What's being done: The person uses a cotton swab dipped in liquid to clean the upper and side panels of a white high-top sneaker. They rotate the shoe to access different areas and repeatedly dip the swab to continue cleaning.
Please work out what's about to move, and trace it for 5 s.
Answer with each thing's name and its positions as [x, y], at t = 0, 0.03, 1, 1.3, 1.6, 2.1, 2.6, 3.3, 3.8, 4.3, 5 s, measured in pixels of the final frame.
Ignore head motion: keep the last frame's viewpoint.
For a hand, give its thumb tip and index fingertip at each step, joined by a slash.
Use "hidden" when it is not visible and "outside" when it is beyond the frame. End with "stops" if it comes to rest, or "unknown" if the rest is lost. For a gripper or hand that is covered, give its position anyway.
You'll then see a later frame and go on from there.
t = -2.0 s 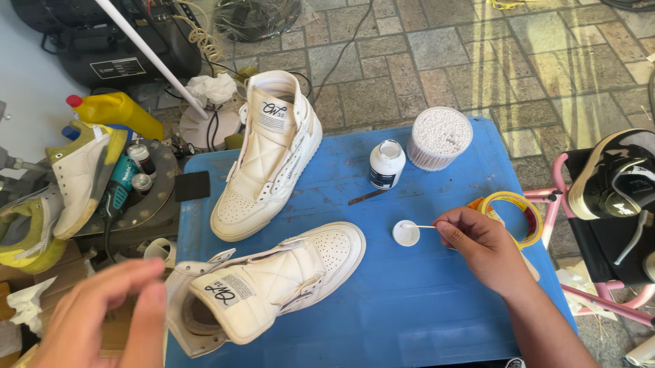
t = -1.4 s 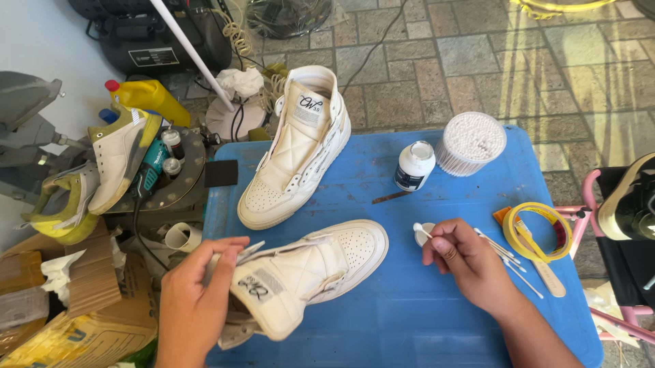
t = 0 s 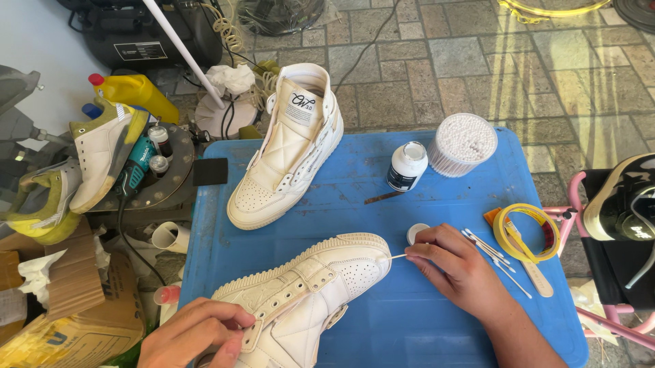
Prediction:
white high-top sneaker: [299, 298] [298, 299] [298, 300] [299, 300] [298, 301] [298, 301] [298, 300] [298, 300] [297, 300] [296, 299] [281, 307]
cotton swab: [397, 257] [396, 256] [400, 260] [400, 261] [400, 262] [397, 257] [395, 257] [393, 255] [393, 254] [395, 257] [374, 272]
left hand: [239, 337]/[227, 345] [238, 337]/[227, 345] [237, 334]/[221, 351] [235, 335]/[221, 350] [235, 333]/[219, 351] [233, 334]/[217, 352] [235, 330]/[215, 352] [232, 332]/[217, 351] [233, 331]/[216, 350] [230, 324]/[219, 344] [226, 323]/[216, 334]
right hand: [411, 266]/[410, 252] [411, 265]/[410, 251] [415, 265]/[417, 256] [416, 267]/[417, 257] [414, 268]/[415, 258] [409, 266]/[410, 252] [406, 266]/[405, 252] [403, 265]/[402, 251] [402, 264]/[404, 250] [406, 264]/[408, 253] [391, 284]/[391, 272]

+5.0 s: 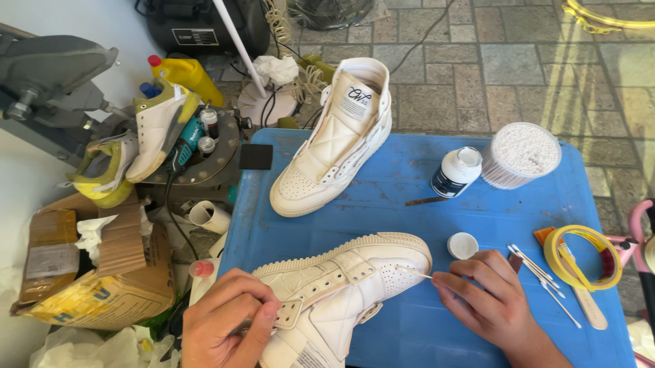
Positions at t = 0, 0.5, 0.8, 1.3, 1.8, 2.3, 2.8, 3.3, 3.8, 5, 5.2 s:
white high-top sneaker: [330, 294] [327, 293] [325, 274] [328, 268] [326, 264] [328, 261] [327, 261] [323, 264] [326, 268] [327, 278] [329, 275]
cotton swab: [420, 273] [428, 267] [434, 262] [435, 261] [434, 263] [440, 259] [447, 258] [444, 263] [440, 263] [460, 249] [464, 248]
left hand: [275, 303]/[265, 312] [261, 292]/[256, 296] [267, 253]/[257, 231] [250, 254]/[251, 239] [296, 297]/[252, 277] [285, 284]/[268, 256] [273, 283]/[260, 276] [274, 283]/[252, 273] [265, 290]/[245, 297] [287, 339]/[261, 233] [294, 324]/[271, 229]
right hand: [436, 287]/[440, 275] [439, 276]/[447, 266] [445, 272]/[453, 262] [447, 273]/[454, 264] [448, 274]/[454, 265] [454, 272]/[460, 261] [459, 271]/[466, 259] [457, 273]/[464, 263] [454, 273]/[460, 264] [468, 260]/[478, 255] [473, 260]/[482, 255]

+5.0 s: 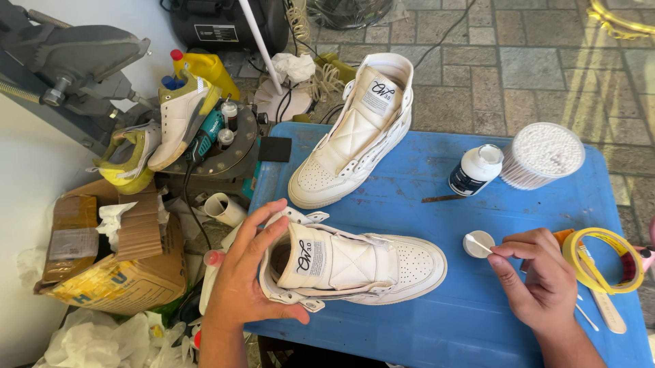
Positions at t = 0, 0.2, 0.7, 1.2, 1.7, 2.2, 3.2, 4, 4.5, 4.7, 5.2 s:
white high-top sneaker: [350, 266] [351, 263] [363, 269] [359, 270] [364, 265] [362, 264] [359, 263] [350, 264] stops
cotton swab: [481, 244] [484, 243] [497, 238] [502, 232] [515, 251] [516, 244] [507, 259] [442, 274] [415, 267] [416, 267] [425, 266]
left hand: [309, 325]/[286, 219] [315, 310]/[295, 216] [321, 259]/[284, 206] [312, 262]/[280, 223] [309, 264]/[303, 243] [302, 268]/[295, 251] [275, 270]/[290, 246] [256, 274]/[281, 244] stops
right hand: [489, 256]/[499, 251] [494, 256]/[504, 251] [503, 251]/[513, 247] [511, 246]/[519, 242] [527, 268]/[533, 262] [527, 260]/[531, 251] [522, 262]/[523, 263] [470, 287]/[466, 280] [438, 277]/[439, 269] [437, 276]/[439, 265] [441, 275]/[444, 262]

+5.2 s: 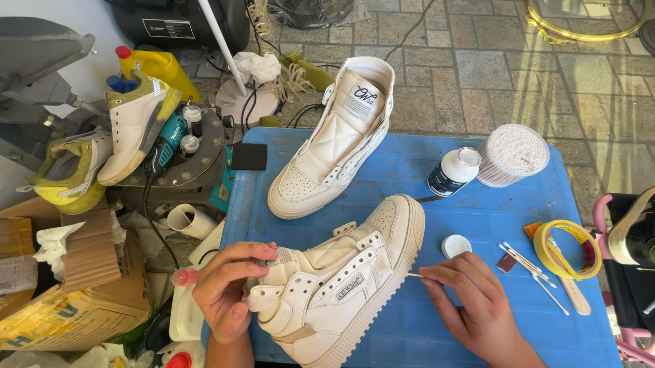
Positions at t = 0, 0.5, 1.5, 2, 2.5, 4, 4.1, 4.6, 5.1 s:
cotton swab: [409, 274] [412, 267] [403, 276] [411, 271] [481, 245] [480, 255] [481, 256] [479, 255] [475, 257]
right hand: [425, 282]/[428, 269] [425, 275]/[426, 264] [422, 280]/[422, 271] [429, 277]/[430, 267] [502, 256]/[504, 248] [487, 262]/[496, 263] [492, 262]/[500, 262] [489, 260]/[498, 261] [484, 259]/[489, 265]

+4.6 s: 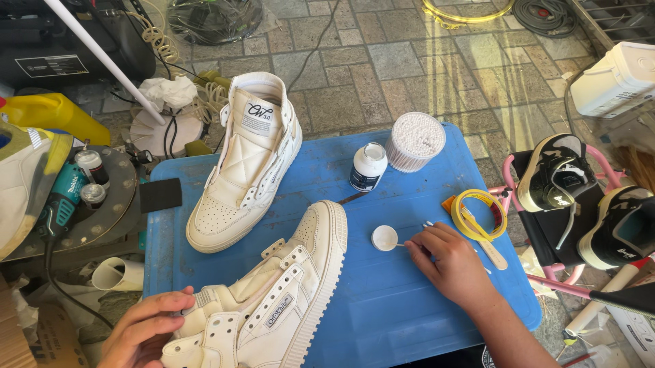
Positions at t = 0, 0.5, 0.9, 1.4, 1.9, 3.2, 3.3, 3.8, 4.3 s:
white high-top sneaker: [270, 300] [272, 299] [267, 304] [259, 310] [258, 311] [261, 310] [261, 310] [260, 311] [266, 307]
cotton swab: [399, 245] [397, 248] [389, 243] [326, 307] [324, 300] [321, 305] [320, 304] [355, 266] [393, 241]
left hand: [160, 355]/[179, 315] [158, 355]/[179, 315] [150, 360]/[174, 316] [145, 365]/[174, 317] stops
right hand: [408, 248]/[416, 247] [404, 248]/[411, 252] [409, 245]/[408, 250] [346, 307]/[349, 298] [337, 302]/[341, 288] [335, 305]/[335, 297] [336, 303]/[336, 295] [375, 270]/[379, 264] [403, 248]/[410, 244]

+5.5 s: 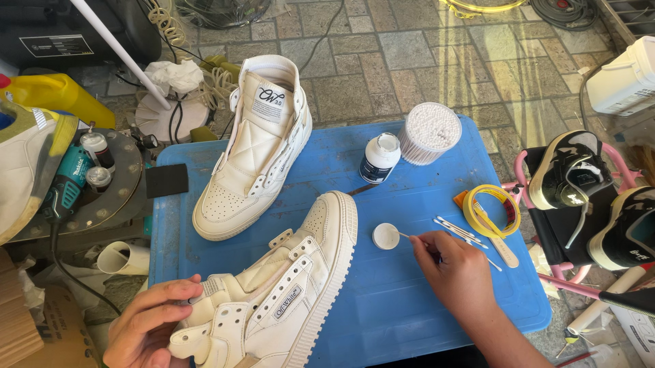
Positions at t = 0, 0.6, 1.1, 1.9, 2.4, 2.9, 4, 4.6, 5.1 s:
white high-top sneaker: [278, 291] [276, 291] [279, 292] [279, 292] [278, 293] [274, 296] [267, 305] stops
cotton swab: [403, 235] [395, 249] [385, 251] [378, 248] [377, 256] [377, 258] [333, 294] stops
small white bottle cap: [386, 236] [379, 242] [373, 246] [367, 248] [363, 254] stops
left hand: [162, 343]/[182, 304] [160, 343]/[181, 305] [161, 339]/[184, 303] [157, 344]/[183, 303] [158, 345]/[183, 302] [154, 353]/[182, 306] [152, 358]/[181, 311] stops
right hand: [412, 242]/[423, 244] [402, 252]/[415, 258] [391, 249]/[400, 256] [385, 246]/[393, 252] [385, 253]/[394, 264] [394, 254]/[396, 266] [348, 302]/[349, 284] stops

